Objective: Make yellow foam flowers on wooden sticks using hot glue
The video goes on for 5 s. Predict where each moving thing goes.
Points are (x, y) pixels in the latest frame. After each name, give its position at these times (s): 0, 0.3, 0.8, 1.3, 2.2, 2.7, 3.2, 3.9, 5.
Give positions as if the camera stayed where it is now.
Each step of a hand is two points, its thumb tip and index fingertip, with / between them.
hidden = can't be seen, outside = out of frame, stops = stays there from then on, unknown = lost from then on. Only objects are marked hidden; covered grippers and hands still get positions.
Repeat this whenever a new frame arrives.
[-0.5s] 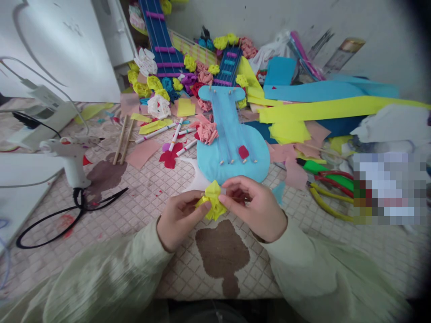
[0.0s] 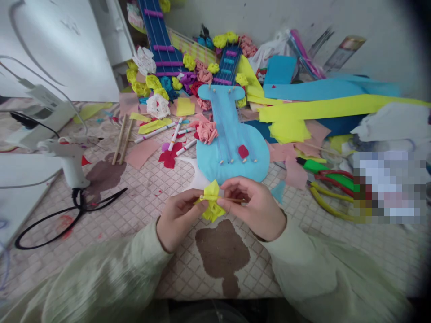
thin wooden stick: (221, 199) (221, 199) (220, 199) (222, 201) (219, 195) (228, 193) (232, 194) stops
white hot glue gun: (69, 159) (69, 159) (69, 159) (69, 159) (69, 159) (69, 159) (63, 159) hidden (188, 254)
left hand: (210, 205)/(214, 202) (208, 202)/(215, 202) (203, 198)/(208, 201) (212, 205)/(215, 204) (212, 199)/(213, 197) (150, 202)/(150, 182) (87, 169)/(81, 175) unknown
right hand: (219, 201)/(221, 191) (219, 202)/(221, 194) (218, 203)/(220, 201) (219, 203)/(222, 202) (222, 197)/(217, 198) (223, 194)/(218, 194) (223, 195)/(218, 194) (223, 195)/(219, 198) (223, 196)/(217, 198)

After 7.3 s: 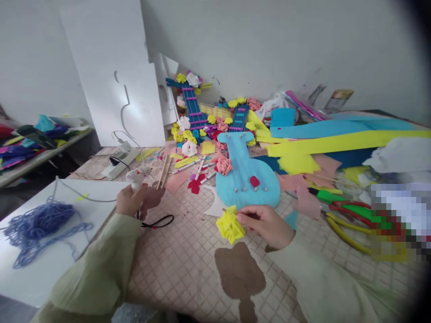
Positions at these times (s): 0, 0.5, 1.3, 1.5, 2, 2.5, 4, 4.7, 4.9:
yellow paper flower: (230, 225) (228, 227) (230, 217) (228, 218) (227, 217) (227, 214) (227, 213) (223, 210) (222, 209)
thin wooden stick: (242, 214) (240, 215) (243, 210) (240, 211) (238, 214) (235, 215) (237, 216) (233, 212) (234, 211)
white hot glue gun: (137, 179) (136, 188) stops
left hand: (146, 186)/(144, 194) (137, 202)/(128, 194) (236, 221)/(230, 215) (234, 221)/(227, 217) (232, 224)/(229, 218) (229, 217)/(228, 216) (233, 222)/(230, 214) (224, 210)/(224, 209) (221, 208)/(222, 207)

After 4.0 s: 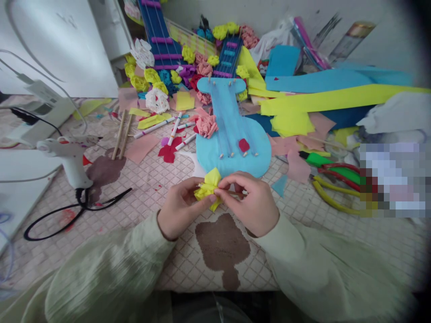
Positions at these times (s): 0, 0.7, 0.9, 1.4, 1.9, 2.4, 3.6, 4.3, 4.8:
yellow paper flower: (210, 187) (205, 183) (203, 182) (215, 194) (217, 195) (217, 200) (212, 207) (211, 214) (207, 214)
thin wooden stick: (222, 189) (217, 185) (219, 184) (246, 179) (233, 182) (229, 189) (215, 190) (216, 194) (207, 192)
left hand: (217, 197)/(214, 187) (207, 184)/(206, 182) (203, 181)/(203, 179) (210, 195)/(209, 191) (214, 197)/(213, 195) (214, 194)/(214, 196) (215, 195)/(219, 199) (216, 200)/(218, 206) (215, 195)/(218, 200)
right hand: (219, 190)/(220, 191) (223, 188)/(220, 188) (225, 186)/(224, 187) (227, 190)/(223, 187) (222, 188)/(229, 198) (220, 193)/(229, 200) (224, 194)/(212, 192) (223, 197)/(213, 192) (225, 194)/(209, 192)

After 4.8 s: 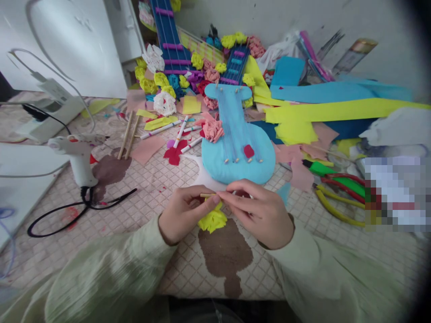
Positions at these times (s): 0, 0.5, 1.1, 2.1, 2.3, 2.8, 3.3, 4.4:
yellow paper flower: (213, 218) (217, 216) (220, 211) (215, 213) (218, 212) (213, 205) stops
thin wooden stick: (213, 196) (219, 201) (229, 200) (219, 198) (220, 197) stops
right hand: (231, 199)/(215, 196) (224, 202)/(219, 200) (227, 197)/(223, 201) (226, 201)/(219, 199) (227, 199)/(220, 199) (226, 197)/(216, 192) (227, 196)/(220, 196) (225, 200)/(222, 199)

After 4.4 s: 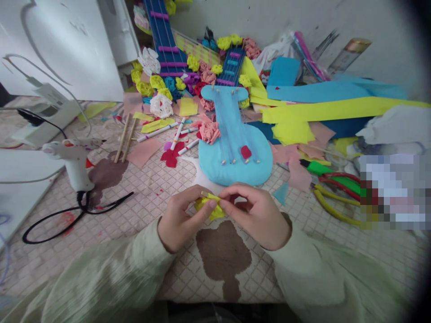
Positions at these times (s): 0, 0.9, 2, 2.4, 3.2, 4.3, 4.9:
yellow paper flower: (211, 207) (216, 200) (215, 207) (220, 207) stops
thin wooden stick: (217, 197) (232, 193) (234, 196) (238, 195) stops
white hot glue gun: (73, 161) (73, 161) (91, 216) (184, 256) (190, 256) (183, 254) (184, 255)
left hand: (214, 204)/(217, 204) (166, 194)/(172, 182) (112, 225)/(114, 208) (159, 255)/(172, 238) (168, 260)/(172, 241) (168, 253)/(167, 240) (168, 252)/(167, 240)
right hand: (222, 202)/(219, 201) (228, 191)/(222, 196) (228, 193)/(229, 209) stops

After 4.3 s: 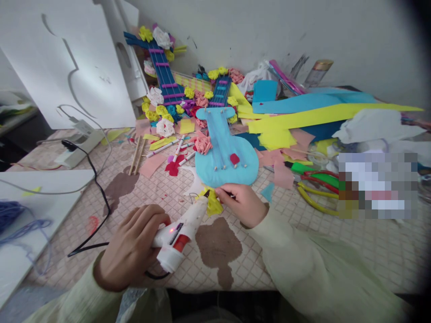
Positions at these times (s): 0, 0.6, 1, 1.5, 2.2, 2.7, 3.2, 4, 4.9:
thin wooden stick: (226, 193) (226, 193) (226, 193) (226, 193) (224, 194) (224, 194) (223, 196) (214, 185) (211, 188)
white hot glue gun: (180, 234) (180, 234) (181, 235) (179, 233) (151, 221) (95, 169) (90, 179) stops
left hand: (170, 239)/(169, 228) (170, 239)/(169, 228) (170, 239)/(170, 229) (168, 239)/(171, 225) (151, 233)/(155, 224) (110, 177)/(107, 187) (97, 192)/(83, 187) (216, 205)/(216, 199) (210, 202)/(210, 194)
right hand: (216, 190)/(222, 205) (217, 190)/(222, 205) (216, 191)/(220, 204) (216, 191)/(221, 205) (215, 193)/(217, 203) (216, 192)/(216, 201) (215, 194)/(214, 203) (218, 188)/(222, 200) (216, 192)/(213, 194)

